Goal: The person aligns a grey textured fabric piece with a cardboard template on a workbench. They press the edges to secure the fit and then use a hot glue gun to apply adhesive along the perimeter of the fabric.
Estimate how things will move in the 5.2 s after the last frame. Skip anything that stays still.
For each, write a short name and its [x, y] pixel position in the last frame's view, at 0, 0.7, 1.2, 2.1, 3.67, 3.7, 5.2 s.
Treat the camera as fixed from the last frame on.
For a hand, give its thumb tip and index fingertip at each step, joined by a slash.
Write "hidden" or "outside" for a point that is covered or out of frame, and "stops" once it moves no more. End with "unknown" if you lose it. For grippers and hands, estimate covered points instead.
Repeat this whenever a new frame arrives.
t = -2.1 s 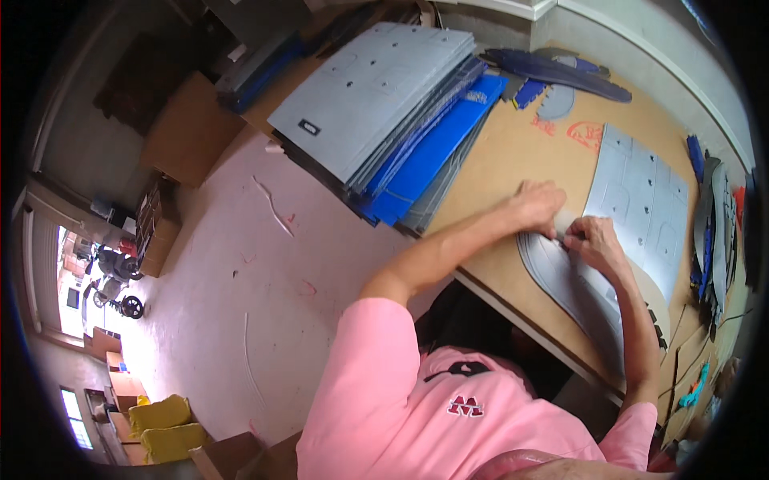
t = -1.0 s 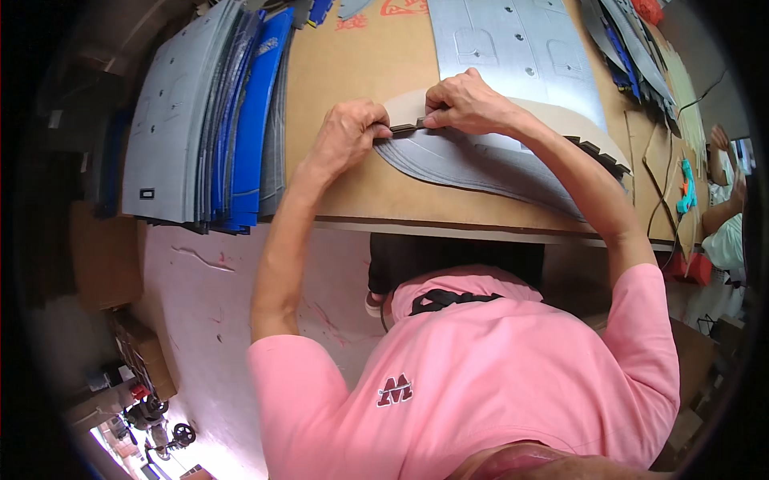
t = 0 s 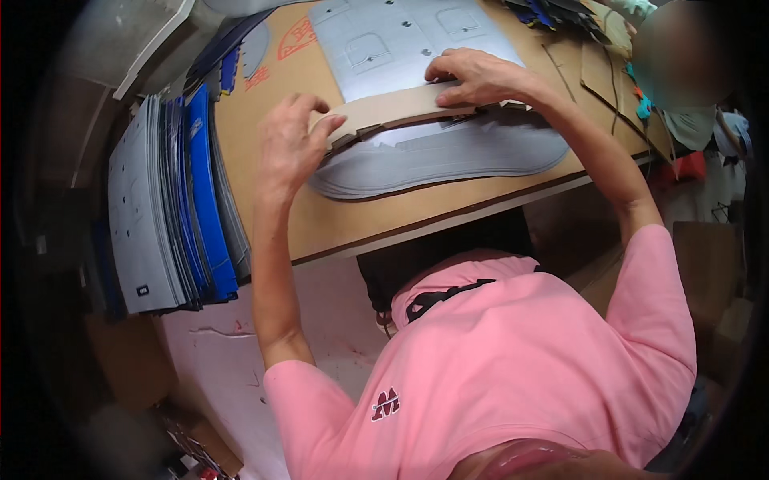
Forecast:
curved grey notched strips with beige backing: [406, 106] [422, 119] [426, 122] [431, 134] [414, 124] stops
left hand: [338, 120]/[321, 111] [408, 138]/[399, 111] [410, 137]/[399, 109] [408, 130]/[412, 131] [316, 175]/[309, 171] [316, 177]/[310, 172] [285, 194]/[282, 166]
right hand: [440, 97]/[434, 76] [445, 128]/[440, 101] [448, 127]/[442, 102] [458, 122]/[456, 120] [366, 137]/[345, 134] [359, 142]/[335, 141] [428, 106]/[402, 84]

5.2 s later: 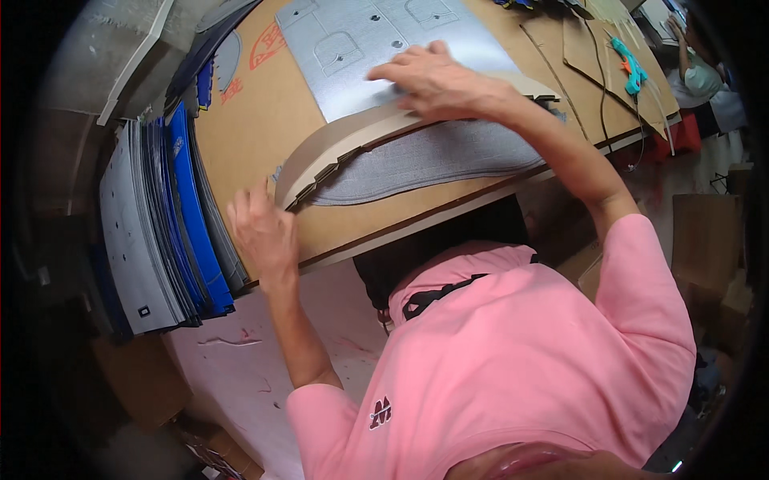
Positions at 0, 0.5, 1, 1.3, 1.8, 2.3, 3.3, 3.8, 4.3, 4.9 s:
curved grey notched strips with beige backing: [390, 121] [408, 126] [416, 123] [440, 122] [443, 119] [440, 127] [464, 125] [444, 116] [425, 144] [421, 123]
left hand: [268, 206]/[262, 179] [382, 122]/[383, 115] [380, 127]/[382, 123] [422, 117]/[431, 109] [423, 118]/[431, 115] [456, 124]/[472, 119] [457, 123]/[469, 118] [434, 122]/[438, 99] [439, 160]/[447, 131] [434, 144]/[440, 96]
right hand: [405, 102]/[375, 82] [429, 120]/[422, 109] [454, 110]/[445, 100] [479, 113]/[475, 105] [512, 109]/[501, 83] [516, 149]/[516, 145] [555, 160]/[539, 141] [525, 157]/[530, 103] [492, 167]/[488, 131] [494, 148]/[488, 103]

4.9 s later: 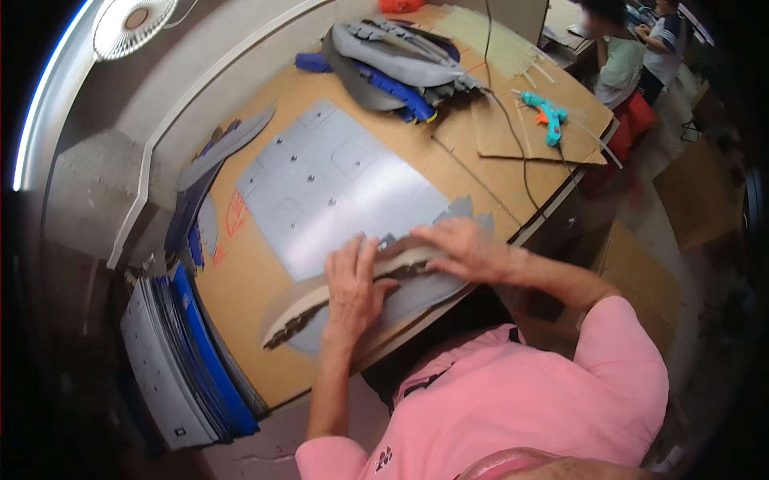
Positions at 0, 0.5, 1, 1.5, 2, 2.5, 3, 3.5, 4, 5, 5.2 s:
curved grey notched strips with beige backing: [367, 268] [348, 249] [356, 236] [350, 231] [333, 215] [266, 208] [184, 208] [252, 217] [313, 250] [374, 110] [398, 39]
folded curved grey fabric strips: [402, 66] [402, 66] [402, 66] [402, 66] [402, 66] [402, 66] [400, 50] [372, 142] [339, 248] [383, 117] [403, 43]
left hand: [384, 278]/[374, 243] [340, 262]/[339, 251] [350, 261]/[346, 235] [348, 251]/[343, 236] [319, 230]/[321, 219] [247, 245]/[242, 230] [179, 219]/[188, 205] [224, 192]/[242, 186] [286, 210]/[313, 204] [311, 187]/[309, 172] [299, 277]/[292, 258]
right hand: [434, 267]/[417, 231] [438, 253]/[416, 217] [432, 225]/[411, 208] [428, 216]/[408, 204] [420, 183]/[396, 171] [386, 63]/[392, 53] [393, 42]/[401, 42] [369, 57]/[361, 56] [305, 190]/[300, 185] [368, 108]/[363, 81] [396, 40]/[396, 28]

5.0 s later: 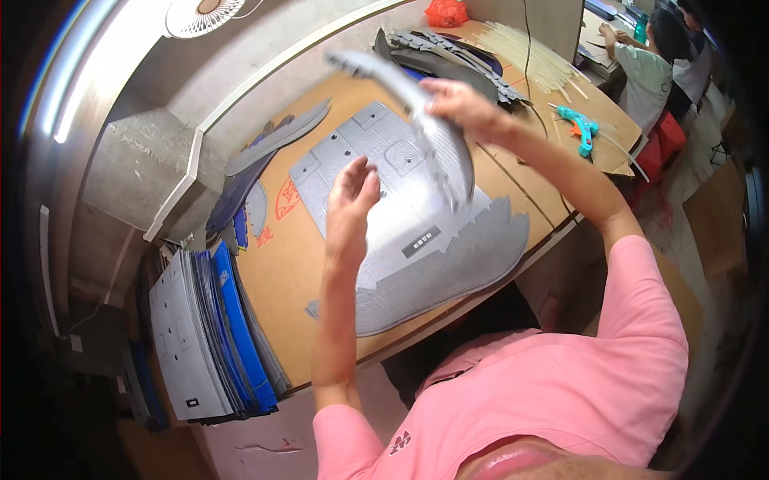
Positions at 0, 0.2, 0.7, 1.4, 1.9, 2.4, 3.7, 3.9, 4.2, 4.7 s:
curved grey notched strips with beige backing: [427, 114] [448, 51] [458, 60] hidden hidden hidden [460, 62] stops
stack of curved grey notched fabric strips: [430, 281] [430, 281] [430, 281] [424, 281] [425, 290] [405, 274] [415, 276] [421, 277] [428, 258] [431, 266]
folded curved grey fabric strips: [435, 120] [453, 56] [461, 64] hidden hidden hidden [467, 70] stops
left hand: [371, 172]/[367, 161] [348, 256]/[342, 239] [378, 341]/[350, 304] [402, 318]/[380, 280] [399, 314]/[382, 297] [370, 292]/[365, 279] [389, 290]/[384, 293] [399, 285]/[393, 287] [392, 267]/[392, 263] [400, 301]/[403, 271]
right hand: [423, 111]/[417, 87] [447, 52]/[446, 41] [461, 61]/[456, 52] [462, 209]/[443, 184] [475, 277]/[454, 252] [460, 228]/[443, 226] [458, 247]/[457, 240] [445, 262]/[436, 255] [422, 251]/[421, 247] [436, 270]/[428, 259]

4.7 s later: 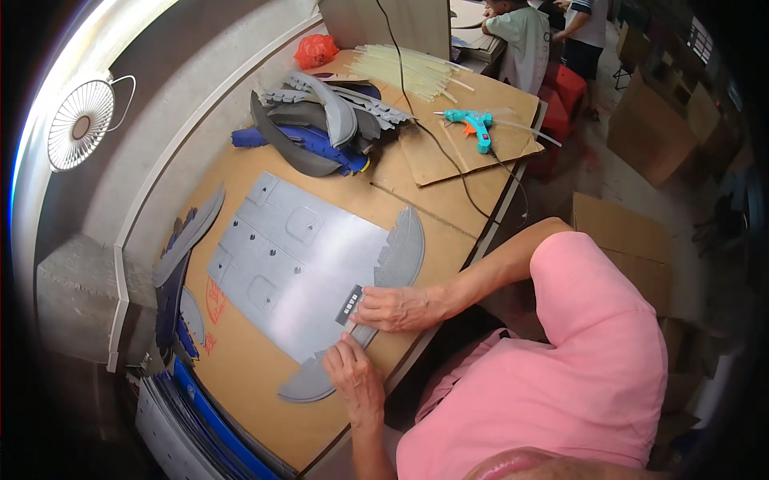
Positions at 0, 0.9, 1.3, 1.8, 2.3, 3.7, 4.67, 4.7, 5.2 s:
stack of curved grey notched fabric strips: [367, 324] [374, 322] [370, 329] [358, 329] [372, 308] [379, 299] [380, 291] stops
left hand: [354, 363]/[345, 335] [349, 330]/[341, 328] [337, 347]/[340, 351] [345, 338]/[341, 344] [346, 328]/[349, 319] [391, 310]/[388, 292] [391, 312]/[390, 285] [390, 311]/[389, 284] [383, 311]/[389, 285]
right hand: [375, 322]/[363, 315] [382, 306]/[369, 297] [363, 327]/[361, 318] [366, 318]/[359, 316] [383, 287]/[374, 283] [410, 288]/[395, 268] [402, 273]/[380, 250] [402, 274]/[380, 250] [426, 271]/[415, 256]

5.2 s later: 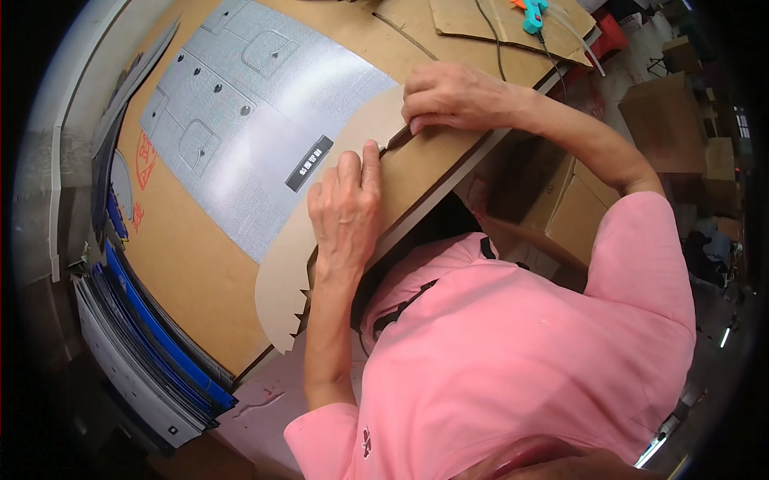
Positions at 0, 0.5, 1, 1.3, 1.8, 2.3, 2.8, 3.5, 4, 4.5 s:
stack of curved grey notched fabric strips: [352, 144] [354, 137] [358, 146] [349, 141] [318, 220] [285, 227] [322, 218] [347, 205] [338, 217] [337, 218]
left hand: [354, 178]/[369, 145] [349, 177]/[363, 143] [357, 187]/[371, 152] [358, 177]/[365, 144] [315, 308]/[273, 285] [280, 290]/[266, 275] [301, 283]/[300, 278] [306, 271]/[282, 277] [315, 294]/[296, 289] [299, 284]/[257, 275]
right hand: [422, 139]/[413, 116] [424, 127]/[402, 88] [438, 123]/[424, 98] [430, 114]/[414, 79] [349, 240]/[321, 234] [296, 222]/[291, 218] [330, 258]/[310, 254] [315, 259]/[311, 250] [318, 263]/[318, 253] [306, 280]/[306, 266]

